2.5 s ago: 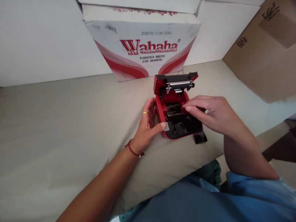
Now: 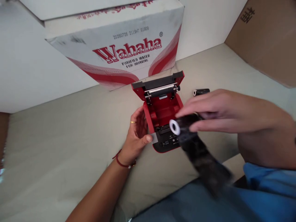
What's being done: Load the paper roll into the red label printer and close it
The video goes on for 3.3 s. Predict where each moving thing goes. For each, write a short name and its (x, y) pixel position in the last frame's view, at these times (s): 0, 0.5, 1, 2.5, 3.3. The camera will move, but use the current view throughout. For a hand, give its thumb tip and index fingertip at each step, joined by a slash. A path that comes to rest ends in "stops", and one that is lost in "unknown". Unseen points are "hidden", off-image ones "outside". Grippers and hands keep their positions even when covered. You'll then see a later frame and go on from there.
red and black label printer: (163, 117) (165, 118) (163, 116) (168, 118) (169, 119)
black paper roll with white core: hidden (164, 117) (165, 117) (172, 132) (191, 117)
left hand: (151, 140)/(145, 107) (151, 140)/(146, 107) (151, 140)/(138, 115) (174, 147)/(184, 143) (167, 150)/(152, 135)

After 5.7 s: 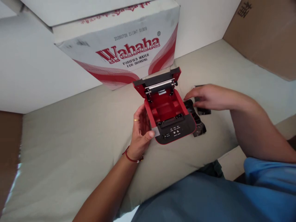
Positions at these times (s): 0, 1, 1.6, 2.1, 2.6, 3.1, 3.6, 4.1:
red and black label printer: (166, 112) (163, 112) (160, 108) (160, 108) (158, 107) (158, 111) (160, 115) (160, 114)
black paper roll with white core: (202, 102) (210, 93) (160, 110) (159, 108) (160, 116) (162, 124) (165, 126) (165, 126)
left hand: (154, 133)/(147, 104) (150, 107)/(141, 96) (146, 125)/(148, 115) (167, 137)/(172, 130) unknown
right hand: (189, 100)/(185, 98) (210, 95)/(203, 92) (159, 107)/(155, 106) (164, 97)/(163, 102) (169, 86)/(158, 90) (176, 113)/(166, 112) (179, 131)/(170, 126) (181, 136)/(175, 129)

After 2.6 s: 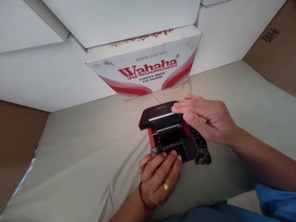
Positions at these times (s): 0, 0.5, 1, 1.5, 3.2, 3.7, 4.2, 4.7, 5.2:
red and black label printer: (167, 131) (166, 132) (168, 138) (168, 137) (168, 133) stops
black paper roll with white core: (168, 138) (169, 148) (172, 154) (172, 154) hidden (231, 137) stops
black paper roll with white core: (201, 147) (201, 147) (201, 147) (201, 147) (201, 147) (199, 139) (186, 162) (165, 135) (166, 138)
right hand: (182, 116)/(170, 116) (186, 141)/(174, 138) (187, 164)/(177, 155) (189, 173)/(182, 160) unknown

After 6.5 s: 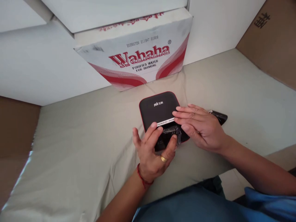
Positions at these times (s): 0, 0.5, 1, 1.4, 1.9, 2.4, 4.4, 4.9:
black paper roll with white core: (170, 131) (166, 133) (166, 133) (166, 133) (166, 133) (162, 119) (197, 123) (184, 158)
left hand: (168, 143)/(176, 139) (170, 146)/(153, 126) (145, 138)/(123, 118) (149, 136)/(128, 107) (151, 138)/(135, 108) (148, 136)/(135, 106) (149, 137)/(141, 109) (149, 137)/(142, 109)
right hand: (181, 124)/(173, 122) (180, 123)/(173, 121) (180, 151)/(170, 142) (181, 150)/(171, 144) (180, 141)/(171, 134) (168, 110)/(167, 116) (198, 112)/(197, 105) (212, 118)/(211, 112)

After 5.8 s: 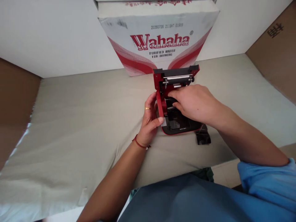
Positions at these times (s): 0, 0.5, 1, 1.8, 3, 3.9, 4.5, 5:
red and black label printer: (176, 105) (175, 104) (178, 104) (181, 108) (177, 107) (178, 107) (175, 104) (176, 104)
black paper roll with white core: (173, 105) (174, 107) (177, 107) (179, 114) (179, 121) (179, 121) (179, 121) (173, 107)
left hand: (163, 121)/(156, 93) (163, 120)/(157, 94) (174, 137)/(179, 127) (177, 135)/(187, 132) (156, 119)/(166, 114) (166, 121)/(149, 92) (166, 123)/(153, 93) (165, 122)/(157, 94)
right hand: (176, 101)/(170, 100) (179, 126)/(168, 116) (183, 143)/(173, 127) (210, 85)/(188, 84) (200, 128)/(184, 125) (195, 143)/(185, 135) (182, 101)/(178, 105) (174, 100)/(174, 103)

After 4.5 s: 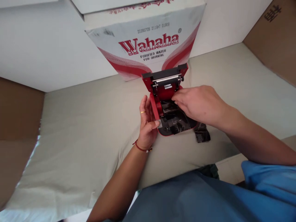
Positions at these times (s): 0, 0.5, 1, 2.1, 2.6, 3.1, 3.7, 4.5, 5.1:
black paper roll with white core: (169, 108) (169, 107) (228, 90) (214, 106) stops
black paper roll with white core: (202, 132) (202, 132) (202, 132) hidden (168, 103) (165, 106) (169, 105) (175, 120) (174, 122)
left hand: (161, 124)/(147, 96) (161, 124)/(152, 96) (161, 124)/(152, 97) (160, 122)/(151, 97) (159, 122)/(151, 96) (158, 120)/(151, 97) (174, 127)/(148, 100) (176, 136)/(188, 126) (167, 137)/(170, 125)
right hand: (177, 100)/(174, 104) (170, 100)/(170, 103) (226, 101)/(216, 89) unknown

